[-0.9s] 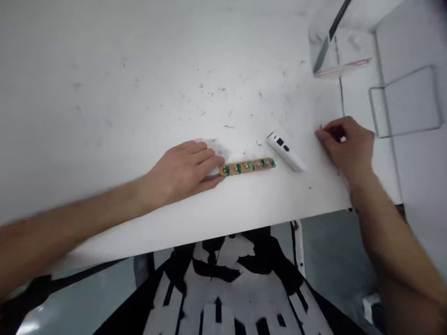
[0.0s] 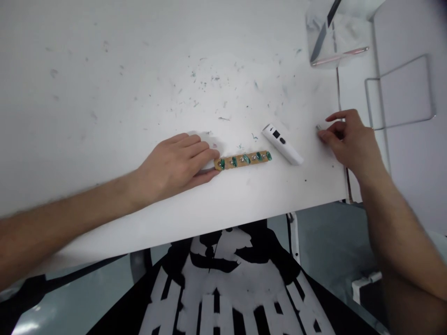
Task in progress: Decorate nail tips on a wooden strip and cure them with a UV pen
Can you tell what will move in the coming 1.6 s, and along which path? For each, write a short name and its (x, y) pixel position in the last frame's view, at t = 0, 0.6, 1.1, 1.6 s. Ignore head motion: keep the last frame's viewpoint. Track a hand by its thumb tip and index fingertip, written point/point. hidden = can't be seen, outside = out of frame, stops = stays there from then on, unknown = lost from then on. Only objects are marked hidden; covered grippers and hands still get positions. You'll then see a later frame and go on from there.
small metal piece: (318, 128) (314, 142) (314, 129) (312, 128)
right hand: (321, 137)/(326, 122) (318, 148)/(320, 147) (313, 138)/(315, 132) (292, 156)/(297, 144)

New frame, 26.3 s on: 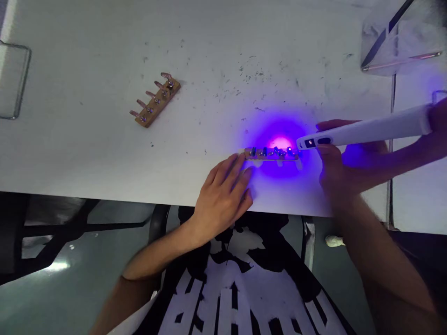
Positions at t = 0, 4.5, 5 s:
white UV pen: (363, 131) hidden (334, 134)

